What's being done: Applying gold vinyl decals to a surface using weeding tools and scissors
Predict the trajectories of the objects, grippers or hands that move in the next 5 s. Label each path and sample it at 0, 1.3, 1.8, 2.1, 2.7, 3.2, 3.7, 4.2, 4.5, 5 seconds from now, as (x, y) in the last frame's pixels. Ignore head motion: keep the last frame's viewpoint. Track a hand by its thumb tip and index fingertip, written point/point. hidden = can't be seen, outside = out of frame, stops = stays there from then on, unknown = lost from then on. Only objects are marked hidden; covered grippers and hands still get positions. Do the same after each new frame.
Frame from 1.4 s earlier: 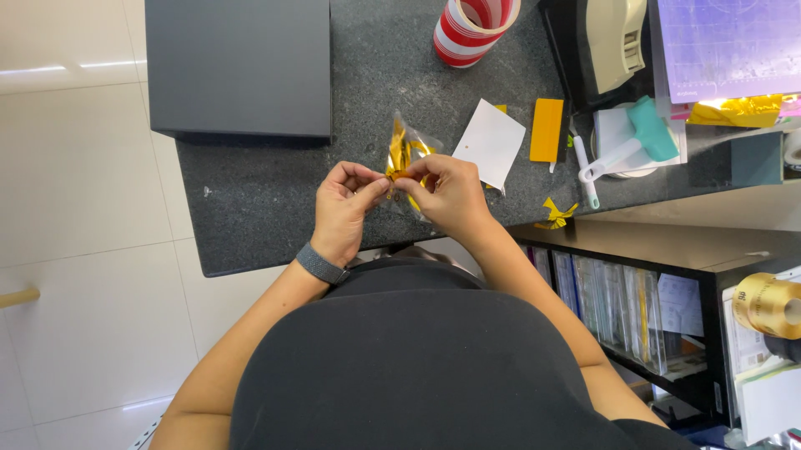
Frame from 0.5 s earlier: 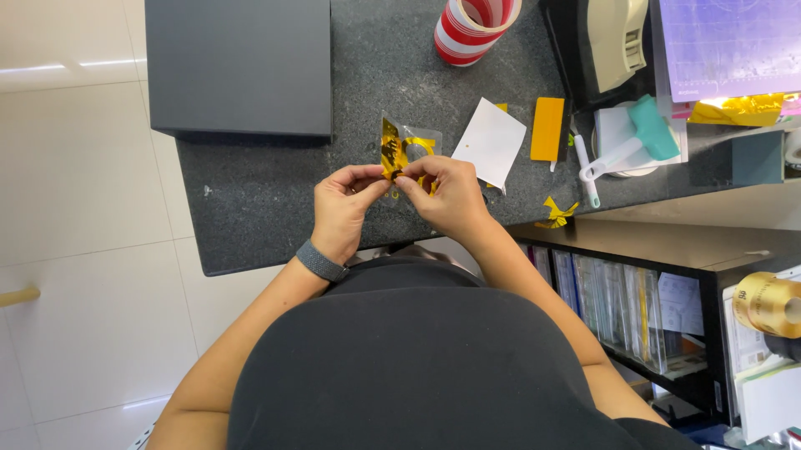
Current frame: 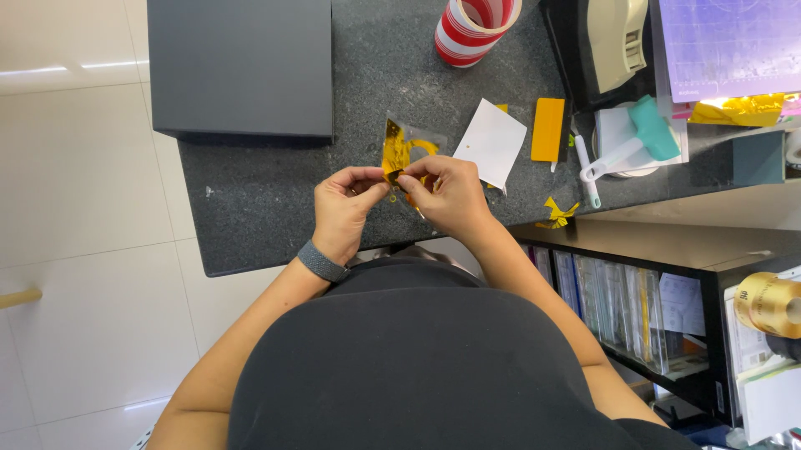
left hand: (395, 185)/(385, 169) (393, 180)/(382, 166) (389, 179)/(381, 149) stops
right hand: (406, 178)/(404, 175) (400, 178)/(410, 167) (406, 172)/(411, 167) (404, 170)/(414, 166) (408, 170)/(416, 166) (410, 170)/(418, 166) (411, 169)/(419, 165) (414, 165)/(421, 160) stops

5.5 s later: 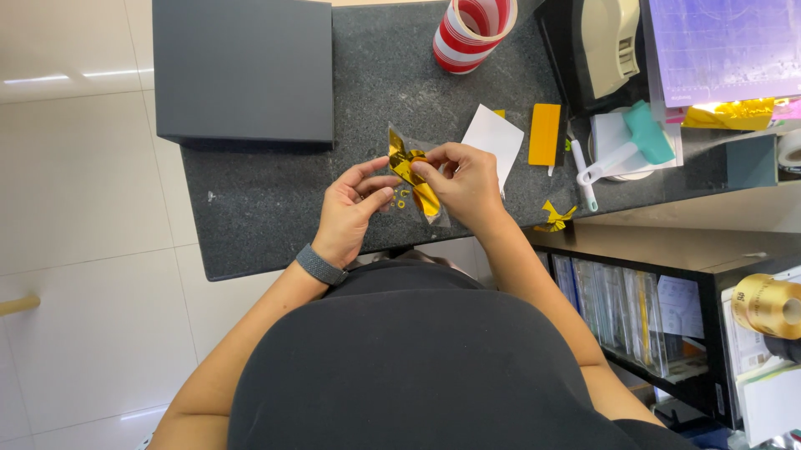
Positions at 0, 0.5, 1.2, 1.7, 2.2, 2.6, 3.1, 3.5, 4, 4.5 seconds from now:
left hand: (392, 191)/(386, 158) (390, 193)/(384, 153) (391, 194)/(386, 152) (392, 194)/(384, 151) (391, 195)/(386, 152) (392, 196)/(388, 153) (393, 197)/(385, 149) (392, 197)/(383, 149) (389, 195)/(389, 161) (387, 192)/(389, 178)

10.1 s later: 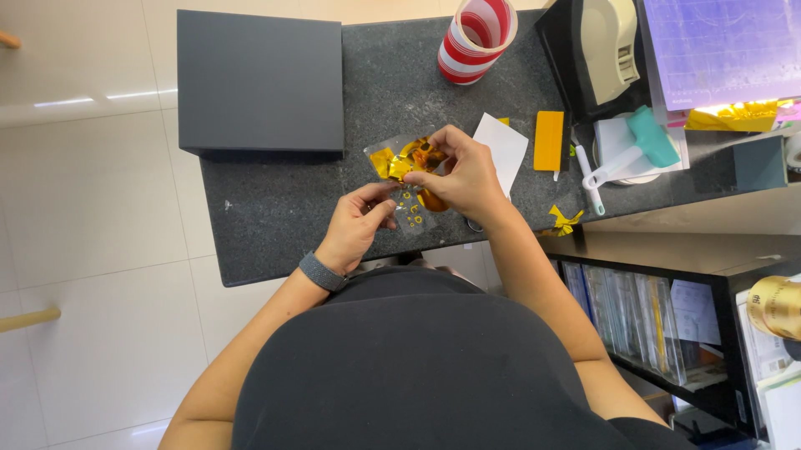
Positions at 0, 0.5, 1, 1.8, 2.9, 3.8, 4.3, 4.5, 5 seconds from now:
left hand: (395, 202)/(402, 183) (396, 202)/(402, 183) (393, 204)/(402, 185) (383, 194)/(370, 186) (392, 202)/(373, 165) (396, 208)/(386, 171) stops
right hand: (406, 177)/(428, 153) (407, 180)/(427, 152) (411, 180)/(431, 150) (404, 181)/(423, 152) (399, 180)/(416, 152) (408, 178)/(418, 144) (403, 177)/(411, 146) (402, 177)/(409, 150) (406, 178)/(407, 152)

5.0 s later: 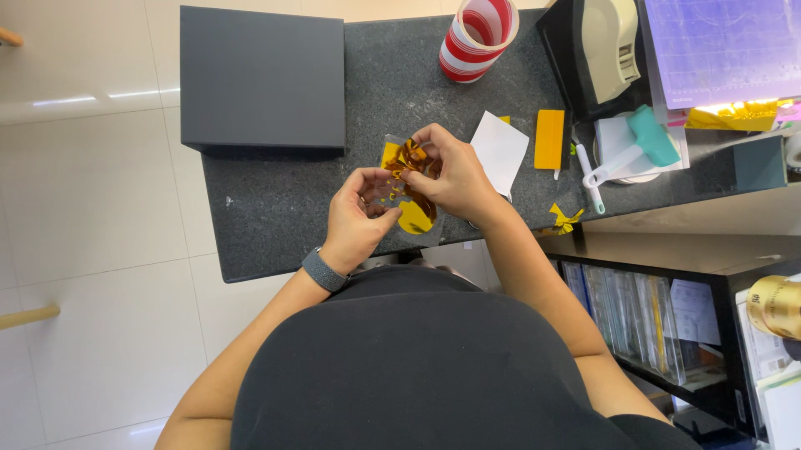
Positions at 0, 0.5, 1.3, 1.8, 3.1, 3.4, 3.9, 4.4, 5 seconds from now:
left hand: (401, 208)/(389, 174) (402, 209)/(390, 170) (391, 186)/(387, 167) (393, 181)/(378, 175) stops
right hand: (407, 175)/(408, 149) (406, 179)/(407, 152) (408, 175)/(406, 152) (400, 182)/(400, 159) (401, 177)/(412, 154) (405, 165)/(420, 148) (407, 160)/(423, 144) (406, 159)/(424, 142) (408, 153)/(427, 137)

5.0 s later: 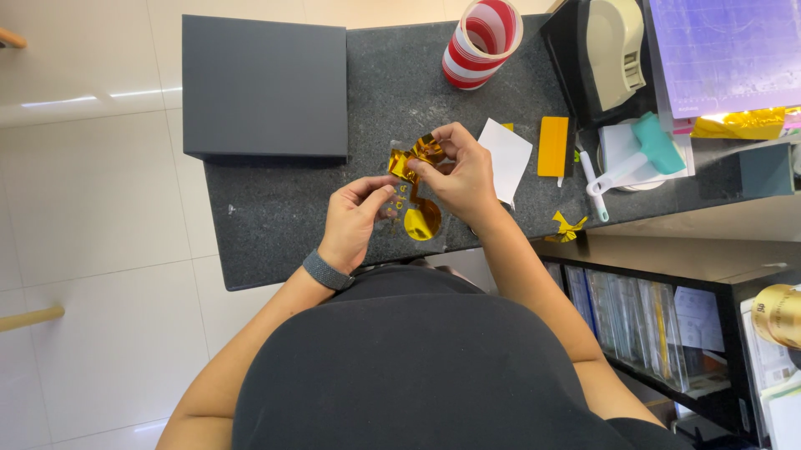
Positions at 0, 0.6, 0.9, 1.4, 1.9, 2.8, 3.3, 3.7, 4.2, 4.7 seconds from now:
right hand: (410, 162)/(429, 145) (412, 155)/(431, 137) (414, 152)/(435, 135) (417, 150)/(437, 133) (403, 175)/(431, 134) (406, 171)/(430, 128) (407, 172)/(420, 133) (406, 173)/(419, 133) (405, 177)/(417, 135) (408, 172)/(417, 155)

